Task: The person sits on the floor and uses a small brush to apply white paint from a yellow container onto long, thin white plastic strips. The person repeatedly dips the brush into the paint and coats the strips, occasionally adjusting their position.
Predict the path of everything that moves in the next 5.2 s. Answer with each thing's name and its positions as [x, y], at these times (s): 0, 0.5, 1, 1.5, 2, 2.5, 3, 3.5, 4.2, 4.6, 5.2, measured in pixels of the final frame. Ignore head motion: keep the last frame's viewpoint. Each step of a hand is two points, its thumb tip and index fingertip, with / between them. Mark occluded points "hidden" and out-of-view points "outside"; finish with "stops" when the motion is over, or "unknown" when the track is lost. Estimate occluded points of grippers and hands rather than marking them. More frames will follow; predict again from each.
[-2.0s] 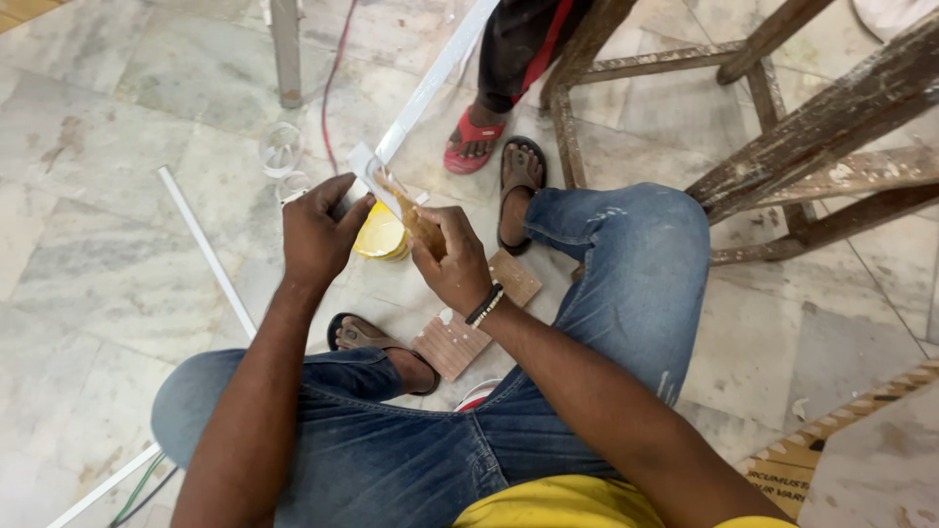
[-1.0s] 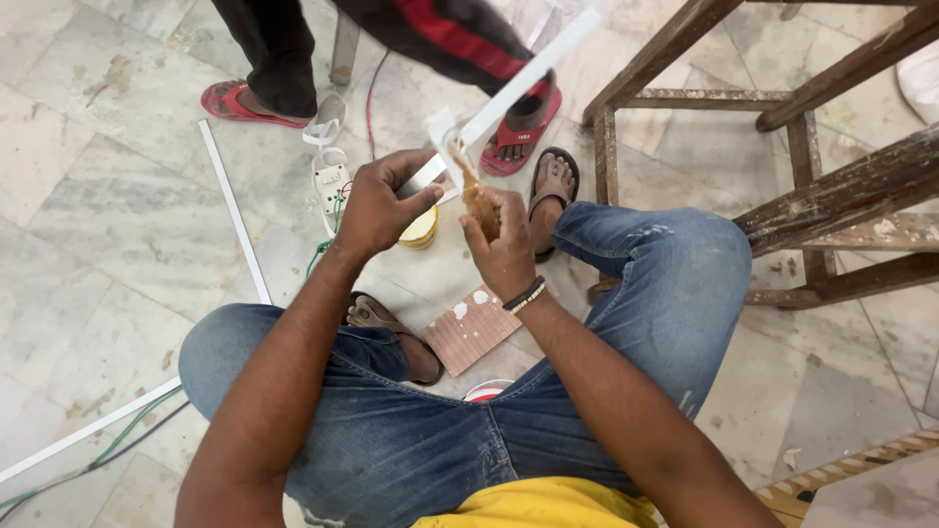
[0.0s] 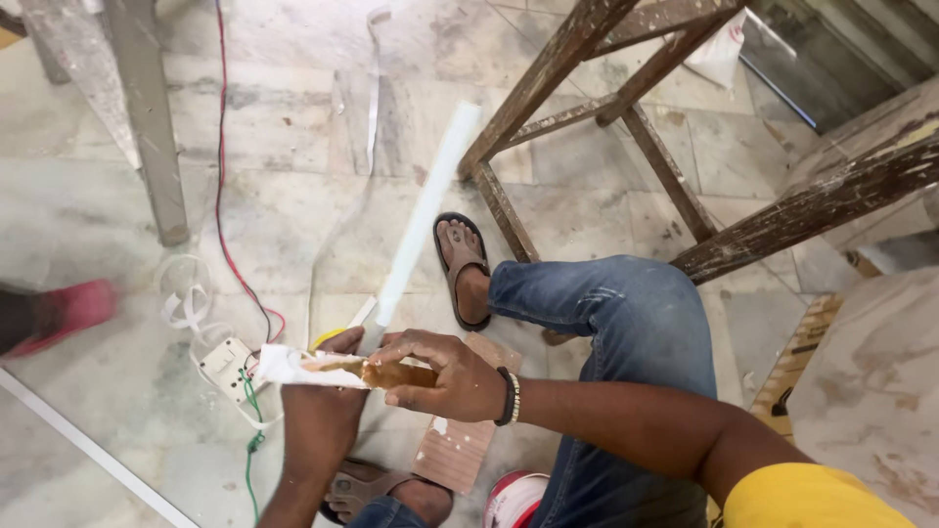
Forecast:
long flexible white plastic strip: [399, 279] [417, 255] [374, 275] [383, 281] [340, 266] [369, 286] [373, 259] [352, 283] [362, 288] [354, 299] [340, 291]
flat brown and white brush applicator: [352, 371] [372, 328] [442, 238] [411, 288] [400, 322] [434, 239] [398, 294] [430, 266] [421, 258] [402, 290] [414, 276]
left hand: [374, 374]/[359, 337] [398, 356]/[377, 344] [378, 339]/[363, 329] [386, 342]/[372, 332] [349, 341]/[329, 327] [375, 340]/[354, 325] [373, 345]/[353, 329] [360, 339]/[338, 321] [372, 339]/[350, 323] [369, 338]/[347, 322] [357, 334]/[334, 318]
right hand: [392, 404]/[377, 367] [403, 364]/[395, 332] [462, 286]/[460, 257] [437, 316]/[433, 287] [417, 344]/[422, 314] [445, 280]/[448, 253] [419, 334]/[424, 299] [447, 299]/[453, 271] [437, 298]/[436, 270] [424, 327]/[429, 292] [427, 312]/[431, 283]

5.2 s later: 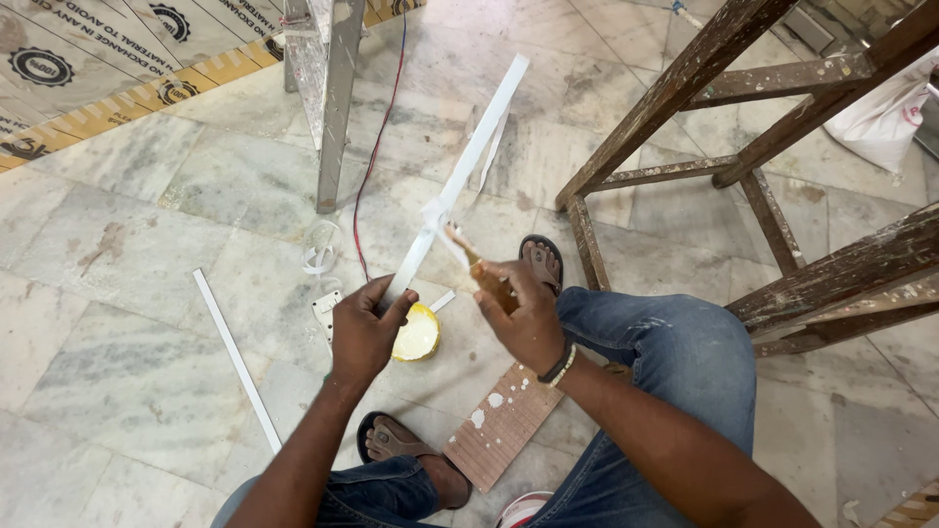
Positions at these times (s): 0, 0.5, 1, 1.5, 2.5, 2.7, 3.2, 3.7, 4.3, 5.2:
long flexible white plastic strip: [414, 258] [419, 269] [415, 263] [426, 269] [430, 271] [415, 274] [429, 270] [465, 243] [414, 266] [348, 272]
flat brown and white brush applicator: [472, 260] [455, 278] [473, 259] [472, 262] [488, 256] [460, 295] [476, 281] [438, 269] [386, 293] [464, 306]
left hand: [415, 296]/[404, 280] [420, 298]/[407, 284] [418, 299]/[407, 286] [425, 303]/[416, 292] [429, 308]/[421, 292] [421, 303]/[412, 289] [431, 297]/[420, 282] [456, 291]/[439, 277] [428, 330]/[393, 297] [357, 279]/[346, 269]
right hand: [475, 293]/[485, 270] [464, 313]/[473, 286] [482, 294]/[485, 269] [485, 293]/[485, 269] [495, 287]/[503, 267] [478, 324]/[482, 302] [494, 320]/[493, 296] [466, 309]/[460, 286] [419, 325]/[411, 300] [478, 301]/[474, 296]

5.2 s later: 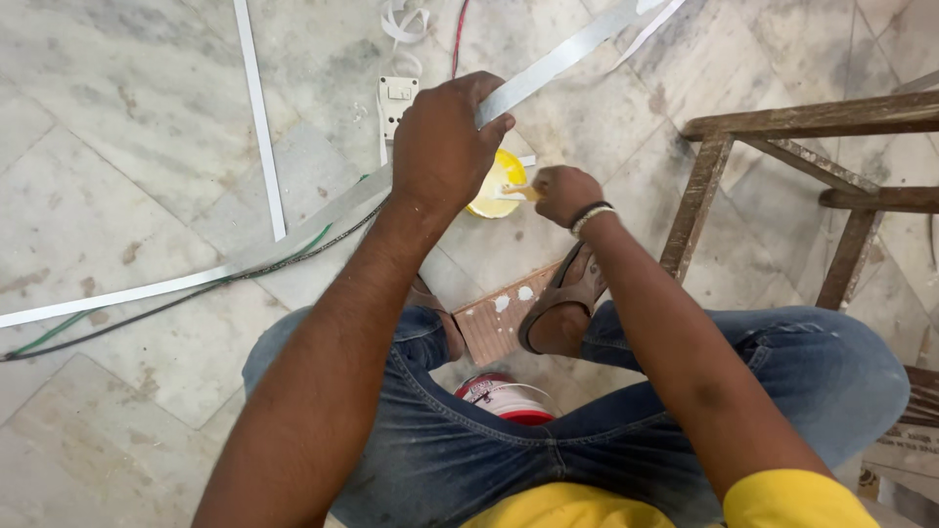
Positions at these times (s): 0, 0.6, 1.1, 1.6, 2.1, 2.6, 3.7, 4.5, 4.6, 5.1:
long flexible white plastic strip: [506, 97] [509, 92] [520, 102] [483, 84] [479, 99] [494, 103] [515, 109] [545, 120] stops
flat brown and white brush applicator: [522, 191] [516, 204] [511, 215] [540, 187] [607, 135] [601, 103] [667, 95] [625, 113] [634, 108] [633, 106]
left hand: [513, 115]/[503, 90] [516, 115]/[505, 89] [524, 124]/[514, 103] [487, 112]/[475, 89] [482, 129]/[470, 97] [486, 135]/[475, 101] [501, 136]/[495, 106] [530, 147]/[521, 123] [531, 148]/[523, 123] [536, 142]/[527, 109]
right hand: [542, 197]/[539, 187] [485, 184]/[487, 175] [530, 237]/[526, 222] [557, 198]/[539, 212] [606, 180]/[584, 144] [577, 154]/[598, 119] [649, 154]/[664, 132] [612, 137]/[607, 94] [617, 134]/[613, 88] [605, 143]/[613, 107]

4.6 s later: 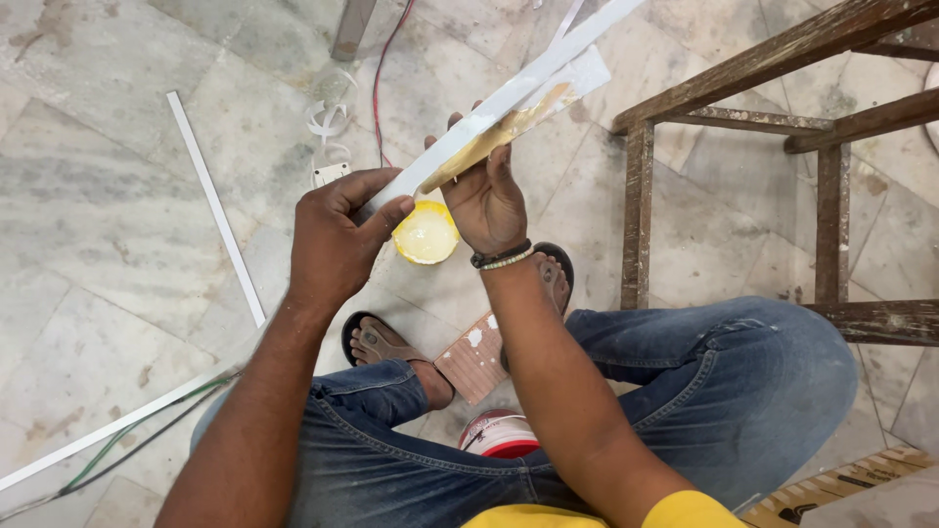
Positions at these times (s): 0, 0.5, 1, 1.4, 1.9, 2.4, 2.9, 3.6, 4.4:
long flexible white plastic strip: [417, 172] [408, 171] [404, 162] [413, 163] [420, 175] [410, 174] [409, 185] [419, 183] [442, 175]
flat brown and white brush applicator: [514, 122] [502, 126] [460, 138] [552, 102] [491, 133] [520, 162] [444, 152] [516, 128] [435, 197]
left hand: [411, 203]/[401, 180] [411, 197]/[396, 169] [404, 196]/[388, 164] [408, 198]/[392, 168] [419, 206]/[404, 174] [414, 204]/[395, 171] [416, 209]/[399, 174] [406, 213]/[392, 152] [397, 216]/[392, 145]
right hand: [504, 153]/[490, 110] [487, 169]/[487, 132] [456, 198]/[470, 176] [559, 157]/[561, 142] [517, 174]/[514, 157] [525, 199]/[532, 179] [470, 206]/[477, 183] [517, 189]/[529, 173] [439, 262]/[453, 233]

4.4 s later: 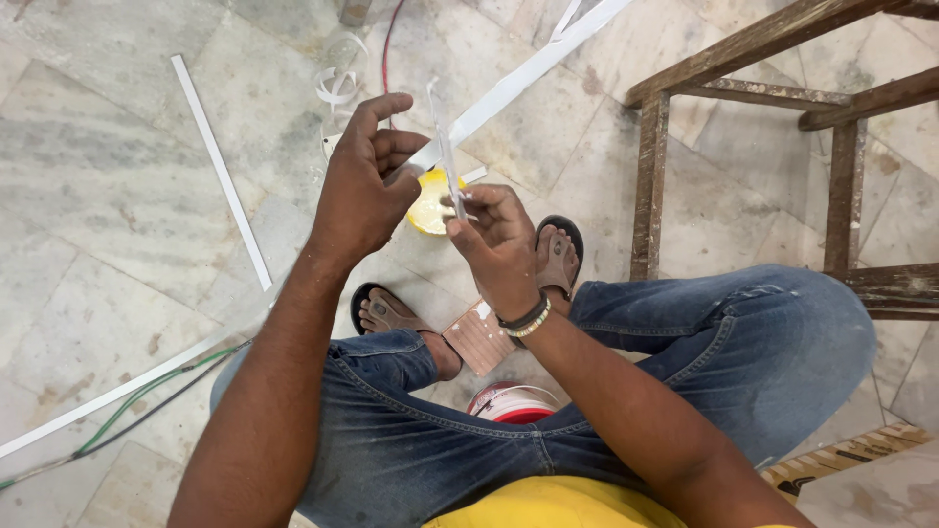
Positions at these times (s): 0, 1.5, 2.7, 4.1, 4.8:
long flexible white plastic strip: [455, 135] [444, 115] [455, 142] [453, 172] [511, 178]
flat brown and white brush applicator: [448, 158] [513, 78] [483, 110] [503, 218] [471, 173]
left hand: [410, 176]/[405, 103] [436, 159]/[419, 116] [460, 170]/[444, 134] [416, 168]/[419, 106] [399, 131]/[431, 103]
right hand: [450, 224]/[464, 196] [507, 151]/[523, 129] [498, 172]/[508, 149] [506, 277]/[515, 246] [490, 251]/[495, 222]

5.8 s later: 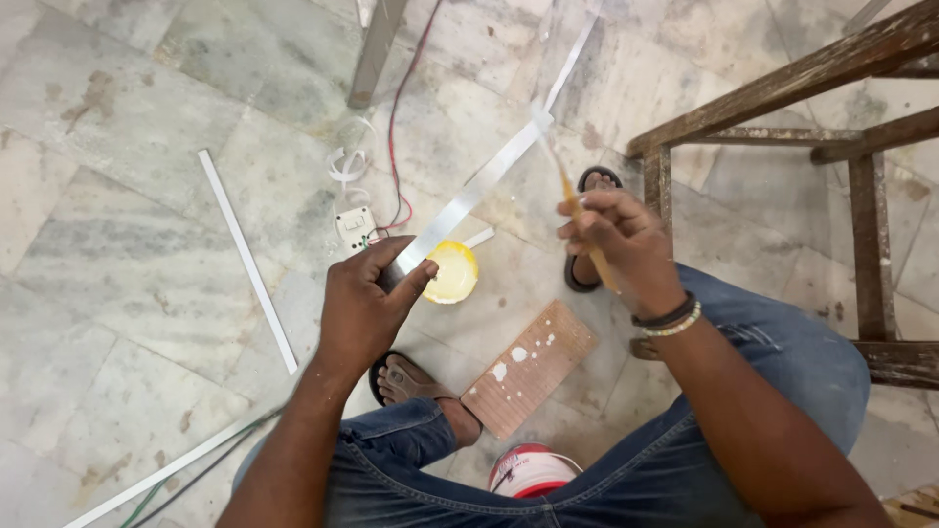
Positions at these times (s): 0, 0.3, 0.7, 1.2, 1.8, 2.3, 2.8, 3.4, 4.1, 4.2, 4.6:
long flexible white plastic strip: [437, 230] [442, 230] [442, 234] [431, 225] [436, 227] [441, 227] [443, 222] [467, 231] [487, 237] [481, 237] [471, 224]
flat brown and white brush applicator: [568, 191] [549, 161] [506, 182] [546, 161] [493, 201] [521, 193] [457, 266] [456, 226] [516, 175] [517, 173] [580, 158]
left hand: [432, 265]/[415, 240] [439, 268]/[423, 239] [443, 269]/[424, 241] [433, 261]/[412, 233] [438, 263]/[417, 235] [440, 263]/[424, 237] [433, 263]/[421, 241] [466, 262]/[447, 239] [469, 277]/[458, 244] [464, 272]/[454, 243] [453, 264]/[439, 235]
right hand: [581, 214]/[574, 199] [574, 198]/[568, 189] [536, 235]/[537, 214] [560, 217]/[566, 201] [506, 260]/[516, 236] [537, 244]/[542, 225] [477, 306]/[486, 278] [490, 289]/[484, 262] [527, 235]/[529, 215] [531, 232]/[535, 212] [583, 188]/[585, 181]

